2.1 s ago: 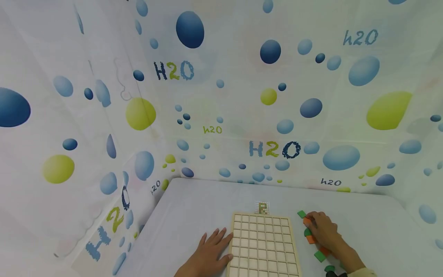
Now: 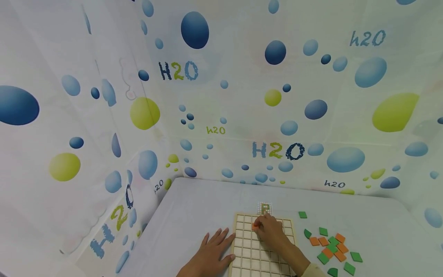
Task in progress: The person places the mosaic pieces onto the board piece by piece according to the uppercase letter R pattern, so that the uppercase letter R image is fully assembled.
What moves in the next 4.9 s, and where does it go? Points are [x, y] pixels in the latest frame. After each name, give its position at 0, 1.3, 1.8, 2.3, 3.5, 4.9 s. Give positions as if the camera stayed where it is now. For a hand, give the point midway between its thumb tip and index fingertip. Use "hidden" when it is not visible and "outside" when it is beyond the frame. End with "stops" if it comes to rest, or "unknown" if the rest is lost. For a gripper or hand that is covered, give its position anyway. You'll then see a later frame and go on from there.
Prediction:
green square tile: [302, 215] [302, 215] [301, 214] [300, 220] [298, 220] [263, 227]
right hand: [249, 229] [296, 212] [294, 213] [293, 219] [291, 220] [258, 229]

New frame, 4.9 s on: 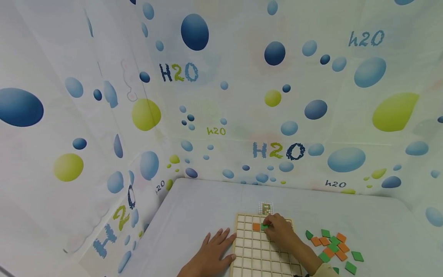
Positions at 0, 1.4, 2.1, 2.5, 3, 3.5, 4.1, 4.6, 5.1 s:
orange square tile: [341, 237] hidden [340, 233] [335, 230] [316, 223] [286, 225] [274, 229] stops
right hand: [258, 229] [317, 231] [333, 235] [327, 230] [309, 222] [279, 226] [268, 231] [266, 231] [283, 229]

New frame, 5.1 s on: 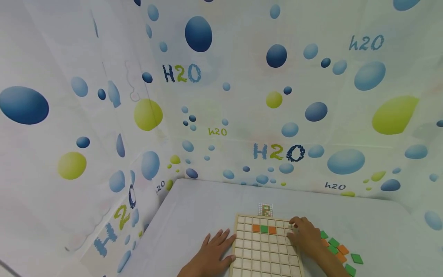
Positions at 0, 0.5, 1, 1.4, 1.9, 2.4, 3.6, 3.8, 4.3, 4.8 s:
green quarter-circle tile: [308, 235] [308, 233] [302, 228] [305, 230] [300, 228] [291, 225] [280, 231] stops
green square tile: [323, 235] [323, 235] [323, 235] [323, 235] [323, 235] [323, 235] [323, 235] [323, 235] [325, 232] [316, 226]
right hand: [283, 230] [297, 235] [295, 227] [297, 232] [293, 229] [282, 227] [273, 234] [280, 231] [316, 233] [308, 229]

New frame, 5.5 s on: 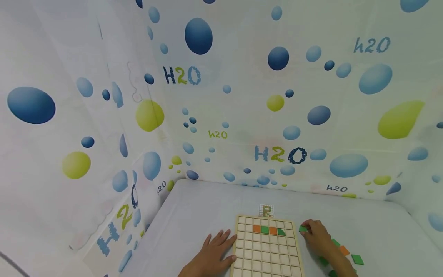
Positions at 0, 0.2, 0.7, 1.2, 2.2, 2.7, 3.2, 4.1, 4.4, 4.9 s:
green square tile: [303, 229] [300, 231] [284, 236] [258, 240] [255, 240] [254, 244] stops
green square tile: [336, 242] [336, 242] [336, 242] [336, 242] [336, 242] [336, 242] [334, 242] [332, 242] [323, 238] [310, 236]
right hand: [296, 229] [294, 230] [278, 234] [251, 241] [250, 241] [263, 248] unknown

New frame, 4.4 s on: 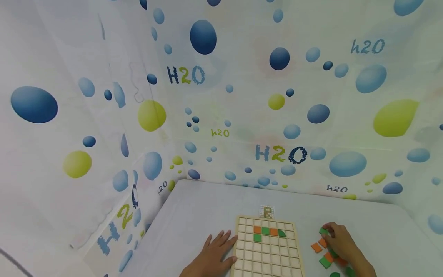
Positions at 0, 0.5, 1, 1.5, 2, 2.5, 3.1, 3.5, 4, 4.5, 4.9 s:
green square tile: [323, 232] [311, 230] [301, 235] [285, 242] stops
orange square tile: [316, 248] [316, 248] [316, 248] [316, 248] [316, 248] [315, 246] [313, 243] [311, 241] [305, 241] [302, 239] [282, 240]
right hand: [316, 232] [305, 231] [293, 234] [278, 243] [276, 245] [298, 237] [303, 242] [303, 242] [298, 240] [296, 237] [275, 241]

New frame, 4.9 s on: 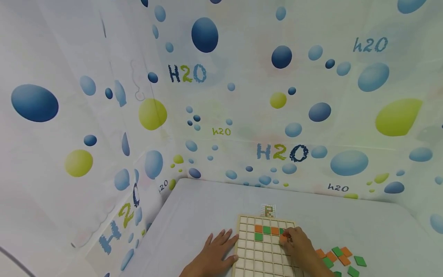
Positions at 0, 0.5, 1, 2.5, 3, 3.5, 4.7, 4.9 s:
orange square tile: [283, 239] [261, 246] stops
green square tile: [328, 262] [328, 262] [328, 262] [328, 262] [319, 259] [314, 261] [275, 246] [269, 247]
orange square tile: [320, 253] [320, 253] [320, 253] [320, 253] [312, 252] [309, 249] stops
right hand: [276, 240] [254, 247] [253, 250] [319, 264] [310, 260] [307, 263] [267, 247] [262, 249]

